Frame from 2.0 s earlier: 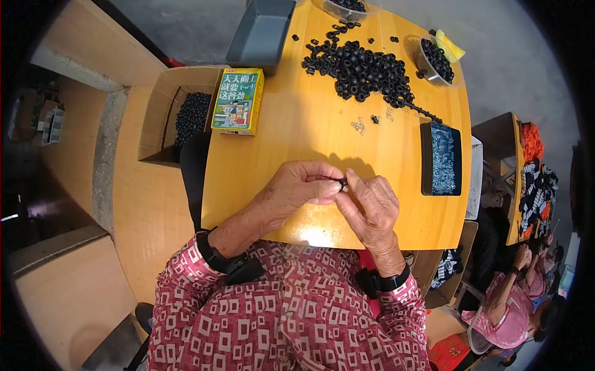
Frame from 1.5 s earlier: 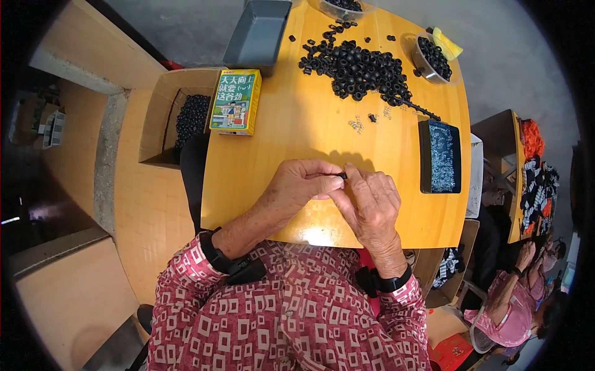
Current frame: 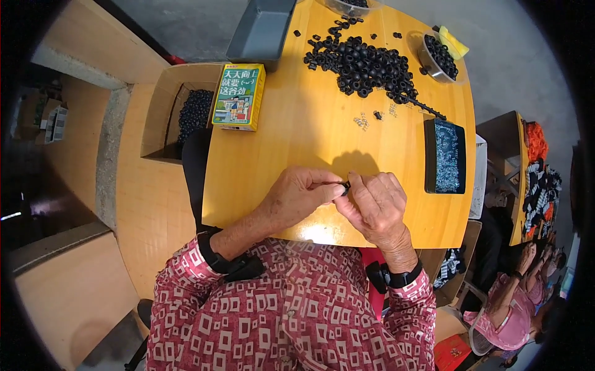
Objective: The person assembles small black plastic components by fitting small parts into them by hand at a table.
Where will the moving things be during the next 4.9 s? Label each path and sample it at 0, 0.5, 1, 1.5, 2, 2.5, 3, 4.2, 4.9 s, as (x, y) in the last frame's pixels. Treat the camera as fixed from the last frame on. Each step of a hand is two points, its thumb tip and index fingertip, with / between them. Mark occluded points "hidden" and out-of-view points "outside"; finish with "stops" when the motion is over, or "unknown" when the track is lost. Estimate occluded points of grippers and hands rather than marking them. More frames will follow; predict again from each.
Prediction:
black plastic ring-shaped housing: (345, 187) (345, 190) (337, 187) (365, 171) (359, 170) (353, 169) (350, 171) (350, 170) hidden
small black plastic insert: hidden (351, 185) hidden hidden hidden (358, 164) hidden (356, 165) hidden
left hand: (339, 192)/(341, 192) (337, 171)/(344, 172) (334, 140)/(374, 159) (356, 171)/(359, 173) (350, 163)/(354, 167) (346, 169)/(349, 169) (342, 170)/(346, 171) (351, 135)/(370, 147) (342, 169)/(345, 167)
right hand: (342, 192)/(353, 175) (343, 187)/(354, 178) (330, 186)/(344, 177) (358, 171)/(370, 160) (344, 173)/(358, 155) (347, 171)/(361, 150) (343, 172)/(356, 158) (341, 165)/(357, 154) (343, 171)/(349, 150)

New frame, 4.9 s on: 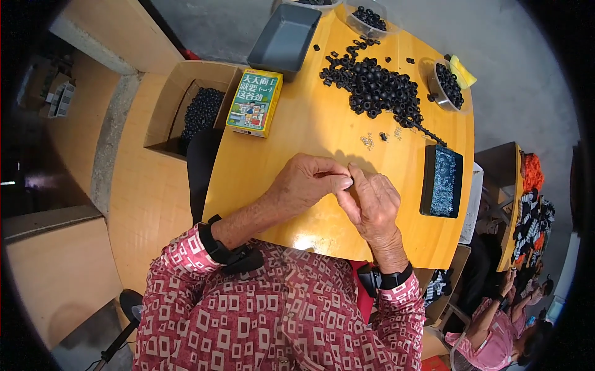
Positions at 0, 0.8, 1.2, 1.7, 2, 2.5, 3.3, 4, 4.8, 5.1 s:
black plastic ring-shaped housing: hidden hidden (349, 181) (348, 191) (345, 188) (343, 186) (344, 201) (346, 205) (360, 190) (356, 192)
left hand: (345, 183)/(348, 182) (345, 179)/(346, 182) (342, 181)/(346, 170) (342, 189)/(343, 186) (340, 184)/(342, 181) (338, 185)/(339, 176) (339, 205)/(342, 182) (361, 169)/(370, 170) (353, 179)/(357, 184) (350, 192)/(354, 192)
right hand: (345, 186)/(354, 166) (341, 186)/(353, 169) (341, 186)/(357, 181) (341, 191)/(356, 185) (334, 193)/(351, 185) (332, 192)/(349, 188) (336, 198)/(357, 205) (330, 197)/(346, 196) (345, 186)/(363, 188) (343, 188)/(359, 190)

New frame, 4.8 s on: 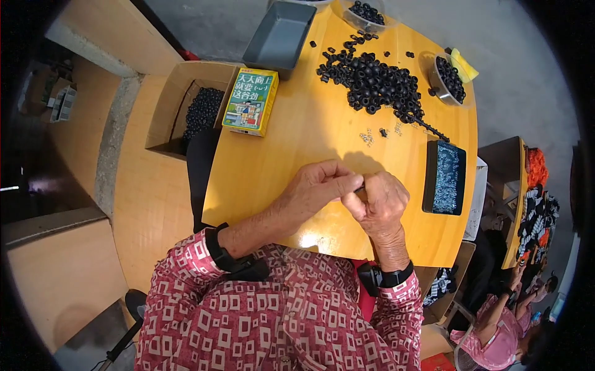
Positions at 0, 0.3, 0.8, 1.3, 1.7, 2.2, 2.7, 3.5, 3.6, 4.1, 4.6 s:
black plastic ring-shaped housing: (360, 188) (355, 190) (348, 192) (352, 180) (346, 181) (346, 183) (344, 181) (340, 178) (342, 179) (337, 177) (343, 179)
small black plastic insert: hidden hidden hidden (359, 184) (353, 183) (353, 184) (351, 179) (351, 172) (359, 174) (365, 168) (363, 177)
left hand: (352, 177)/(356, 182) (350, 190)/(354, 190) (352, 168)/(356, 167) (338, 178)/(346, 174) (337, 187)/(340, 177) (335, 185)/(339, 176) (334, 185)/(340, 174) (337, 182)/(338, 177) (336, 183)/(337, 177) (334, 184)/(336, 175) (339, 186)/(342, 176)
right hand: (345, 184)/(362, 186) (342, 186)/(359, 188) (337, 185)/(351, 187) (341, 184)/(352, 185) (334, 190)/(345, 187) (339, 193)/(349, 187) (341, 194)/(350, 190) (350, 189)/(358, 166) (361, 181)/(367, 167) (369, 174)/(371, 165) (361, 189)/(367, 177)

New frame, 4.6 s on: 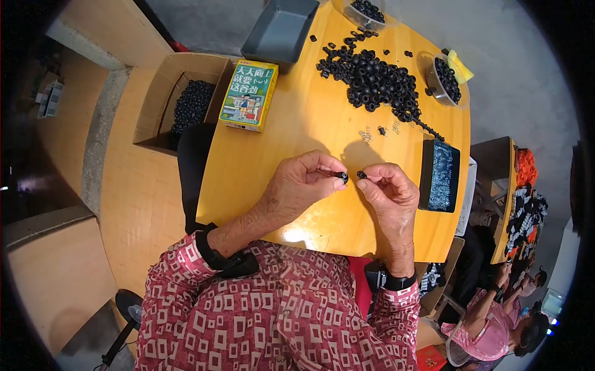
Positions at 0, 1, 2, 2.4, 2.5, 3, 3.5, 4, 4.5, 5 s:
black plastic ring-shaped housing: (342, 176) (348, 188) (348, 191) (343, 186) (342, 185) (336, 179) (337, 195) (339, 208) (343, 223) (341, 231)
small black plastic insert: (362, 174) (355, 186) (351, 190) (336, 209) (332, 213) (340, 207) (348, 199) (344, 215) (349, 225) (359, 235)
left hand: (338, 184)/(341, 173) (343, 194)/(349, 182) (342, 191)/(345, 187) (342, 187)/(346, 185) (340, 183)/(344, 181) (332, 181)/(337, 172) (329, 197)/(336, 187) (332, 208)/(337, 203) (334, 225)/(342, 216) (336, 239)/(344, 221)
right hand: (360, 186)/(366, 175) (355, 195)/(359, 185) (343, 204)/(349, 182) (339, 200)/(353, 178) (343, 202)/(356, 179) (342, 222)/(334, 205) (350, 205)/(354, 195) (341, 219)/(345, 203) (346, 231)/(353, 222) (356, 239)/(364, 231)

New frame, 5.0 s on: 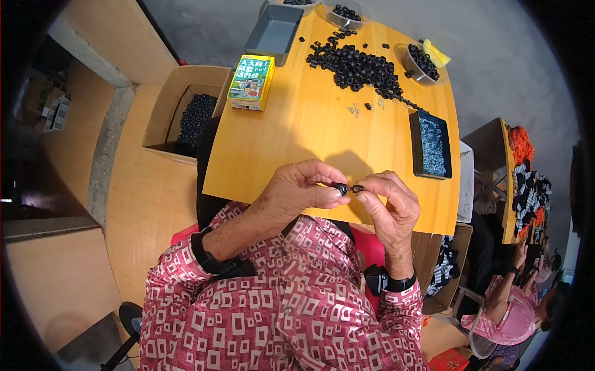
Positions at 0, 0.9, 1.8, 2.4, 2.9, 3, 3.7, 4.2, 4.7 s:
small black plastic insert: (358, 188) (345, 186) (339, 186) (336, 179) hidden hidden hidden hidden hidden
left hand: (336, 195)/(343, 181) (333, 196)/(339, 181) (330, 194)/(334, 182) (326, 187)/(330, 175) (327, 190)/(331, 186) (328, 190)/(330, 187) (326, 187)/(330, 187) (328, 188)/(332, 192) (327, 182)/(334, 185)
right hand: (356, 195)/(362, 185) (347, 193)/(350, 183) (344, 190)/(347, 182) (333, 194)/(340, 172) (330, 199)/(336, 180) (329, 199)/(335, 181) (325, 197)/(335, 179) (325, 197)/(336, 181) (325, 198)/(335, 173)

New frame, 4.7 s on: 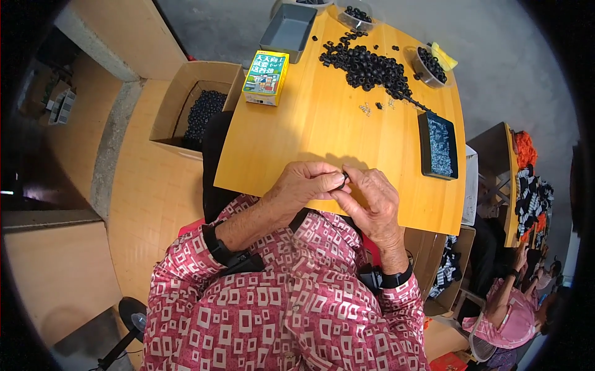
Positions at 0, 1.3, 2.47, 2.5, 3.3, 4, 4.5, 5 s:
black plastic ring-shaped housing: (343, 179) (337, 185) (342, 185) (342, 186) (340, 184) (339, 182) (329, 183) (349, 184)
left hand: (339, 177)/(345, 180) (338, 177)/(340, 182) (338, 180)/(340, 188) (339, 180)/(340, 188) (338, 179)/(339, 186) (336, 163)/(341, 167) (339, 151)/(352, 164) (348, 147)/(369, 167)
right hand: (336, 193)/(347, 168) (337, 191)/(348, 173) (338, 189)/(350, 173) (338, 190)/(349, 174) (333, 187)/(346, 171) (335, 184)/(348, 178) (324, 184)/(336, 174) (338, 182)/(353, 178)

